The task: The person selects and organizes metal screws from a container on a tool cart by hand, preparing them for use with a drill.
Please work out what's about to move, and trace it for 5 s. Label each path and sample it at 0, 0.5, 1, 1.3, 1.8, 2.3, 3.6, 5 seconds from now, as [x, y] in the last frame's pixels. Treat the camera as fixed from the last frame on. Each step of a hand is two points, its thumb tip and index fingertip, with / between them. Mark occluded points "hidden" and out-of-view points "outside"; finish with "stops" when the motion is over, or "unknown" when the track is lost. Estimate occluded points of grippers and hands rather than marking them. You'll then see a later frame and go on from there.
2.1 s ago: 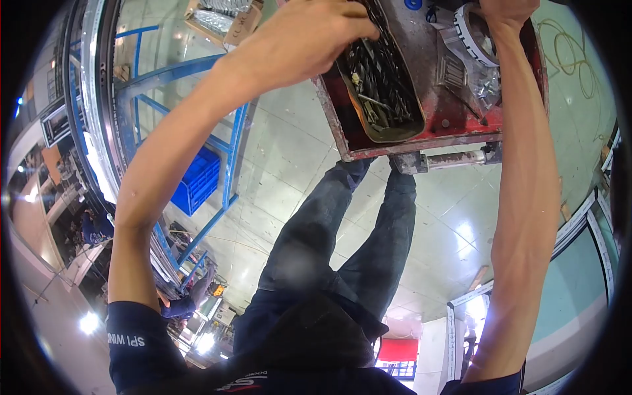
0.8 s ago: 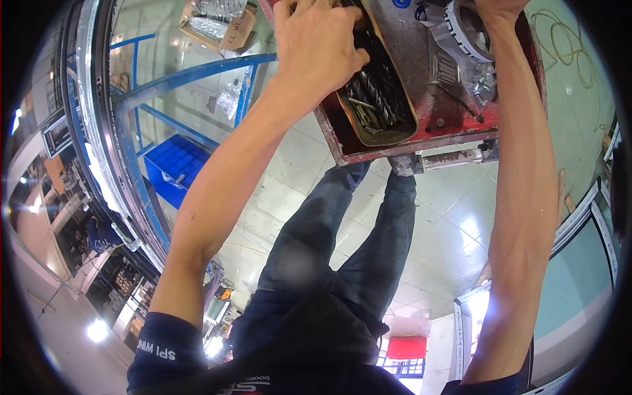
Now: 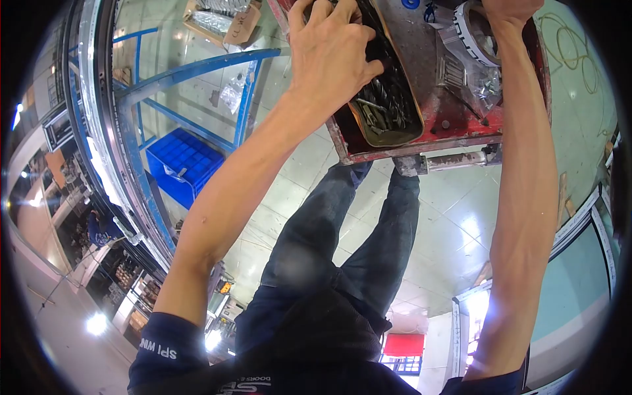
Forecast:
black and red cordless drill: hidden hidden hidden hidden [580, 286] [405, 257] [400, 253] [383, 252]
thin short drill bit: hidden hidden hidden hidden hidden [358, 126] [381, 143] [364, 153]
left hand: [376, 62]/[365, 33] [377, 65]/[367, 28] [381, 64]/[373, 49] [333, 115]/[332, 82] [259, 119]/[295, 109] [315, 100]/[371, 112] [360, 142]/[404, 168] [349, 130]/[374, 163]

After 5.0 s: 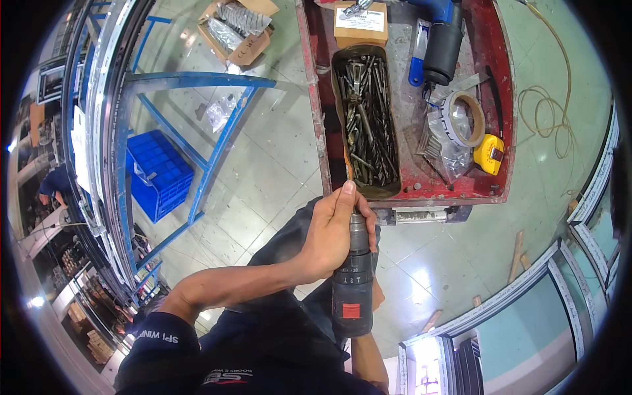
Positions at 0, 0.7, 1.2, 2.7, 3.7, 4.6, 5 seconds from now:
black and red cordless drill: [353, 286] [389, 289] [536, 165] [524, 87] stops
left hand: [346, 181]/[360, 211] [363, 171]/[404, 206] [366, 123]/[369, 104] [374, 135]/[374, 125] [377, 128]/[383, 121] [370, 151]/[383, 145] [350, 151]/[355, 143]
right hand: [348, 269]/[351, 265] [379, 288]/[389, 269] [561, 166]/[569, 139] [509, 70]/[505, 70] [510, 71]/[508, 74] [509, 71]/[518, 73] [511, 72]/[511, 76]

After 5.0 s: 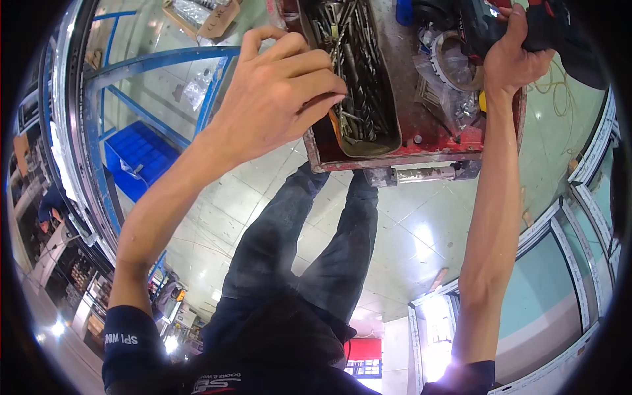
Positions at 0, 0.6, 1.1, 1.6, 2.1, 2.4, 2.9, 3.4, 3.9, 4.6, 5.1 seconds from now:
black and red cordless drill: [533, 28] [532, 31] [536, 32] [540, 37] [539, 42] [536, 38] [536, 31] [534, 29] [532, 26] [532, 27] [534, 35]
oblong yellow container of drill bits: [355, 74] [355, 74] [355, 74] [373, 69] [356, 75] [353, 74] [358, 77] stops
left hand: [332, 101]/[337, 90] [346, 74]/[345, 57] [313, 88]/[326, 75] [347, 83]/[352, 76] [323, 105]/[340, 77] [308, 96]/[333, 58] [347, 129]/[350, 83] [348, 79]/[339, 49] [343, 36]/[346, 29] [345, 69]/[347, 63] [349, 104]/[348, 75]

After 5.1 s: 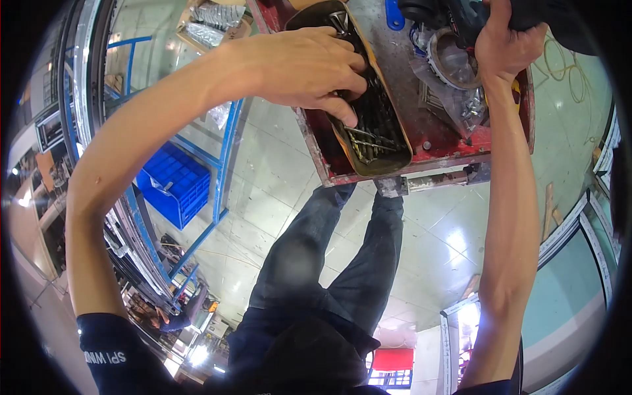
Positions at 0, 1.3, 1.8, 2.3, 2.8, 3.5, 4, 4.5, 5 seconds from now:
oblong yellow container of drill bits: [360, 94] [360, 94] [360, 94] [360, 94] [360, 94] [362, 86] [355, 86] [348, 90] [353, 90]
large drill bit wrapped in yellowish tape: hidden [288, 141] [328, 172] [338, 178] [353, 188] [351, 191] [352, 188] [352, 191] [353, 195]
left hand: [346, 119]/[344, 90] [302, 177]/[285, 144] [327, 220]/[312, 195] [337, 213]/[328, 194] [361, 209]/[354, 177] [367, 191]/[356, 163] [367, 179]/[357, 158] [365, 179]/[357, 162] [366, 180]/[358, 163]
right hand: outside [475, 29]/[528, 14] [340, 58]/[346, 47] [371, 106]/[370, 87] [338, 86]/[332, 63] [345, 55]/[349, 43] [349, 59]/[329, 34] [329, 54]/[333, 51] [324, 52]/[330, 43]

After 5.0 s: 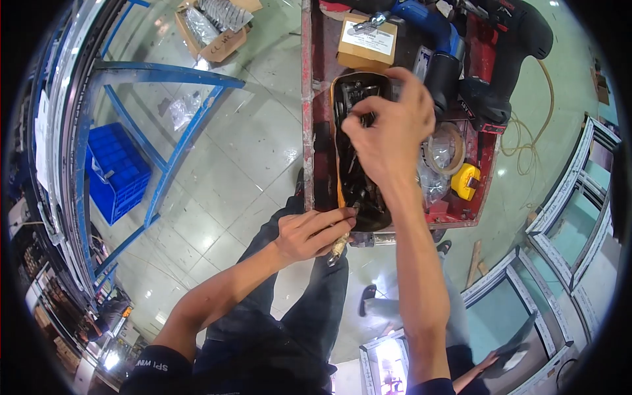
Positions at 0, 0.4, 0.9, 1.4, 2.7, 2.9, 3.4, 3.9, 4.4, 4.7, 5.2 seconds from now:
oblong yellow container of drill bits: [355, 153] [369, 144] stops
large drill bit wrapped in yellowish tape: [340, 245] [343, 237] [345, 227] [347, 233] [366, 229] stops
slim silver drill bit: hidden hidden hidden [377, 98] [381, 200] [407, 194] [388, 140] [400, 137] [411, 133] [417, 132] [402, 144]
left hand: [349, 232]/[351, 220] [351, 229]/[359, 211] [349, 217]/[362, 197] [348, 228]/[363, 203] [347, 92]/[351, 88] [351, 144]/[361, 134] [364, 82]/[366, 75] [359, 83]/[363, 73] [368, 84]/[371, 71] [358, 79]/[382, 69] [376, 111]/[386, 98]
right hand: [356, 118]/[364, 113] [412, 192]/[416, 187] [377, 125]/[381, 125] [398, 99]/[398, 95] [387, 213]/[395, 206] [414, 212]/[422, 203] [391, 155]/[397, 149] [382, 142]/[387, 138] [380, 143]/[388, 133] [423, 151]/[423, 147] [418, 166]/[405, 152]

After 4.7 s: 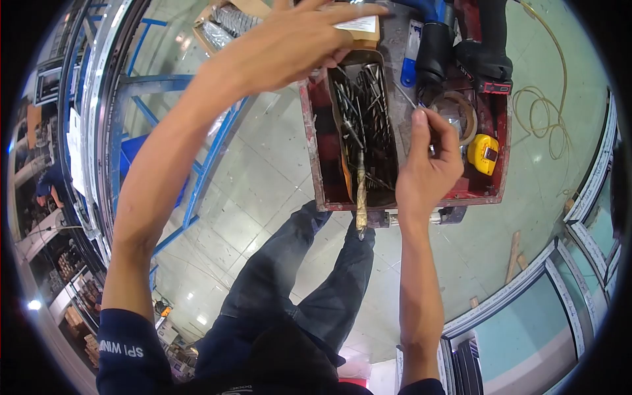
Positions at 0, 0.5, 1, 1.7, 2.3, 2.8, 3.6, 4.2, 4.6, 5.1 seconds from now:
slim silver drill bit: [407, 97] [374, 102] [381, 122] [380, 122] [391, 126] [403, 129] [410, 135] [406, 140] [388, 110] [355, 110]
slim gray twist drill bit: hidden [357, 76] [356, 74] [358, 73] [365, 77] [372, 83] [378, 88] [374, 96] [330, 128] [309, 64]
left hand: [334, 55]/[357, 43] [334, 73]/[345, 61] [353, 85]/[378, 97] [363, 89]/[373, 99] [374, 93]/[381, 109] [384, 93]/[394, 118] [385, 103]/[393, 124] [381, 107]/[390, 125] [332, 130]/[341, 117] [307, 86]/[323, 78]
right hand: [415, 115]/[417, 112] [392, 120]/[383, 111] [412, 132]/[374, 119] [396, 141]/[377, 131] [409, 144]/[388, 137] [422, 148]/[403, 140] [430, 152]/[413, 145] [428, 159]/[410, 153] [409, 147]/[401, 139] [371, 146]/[373, 136]

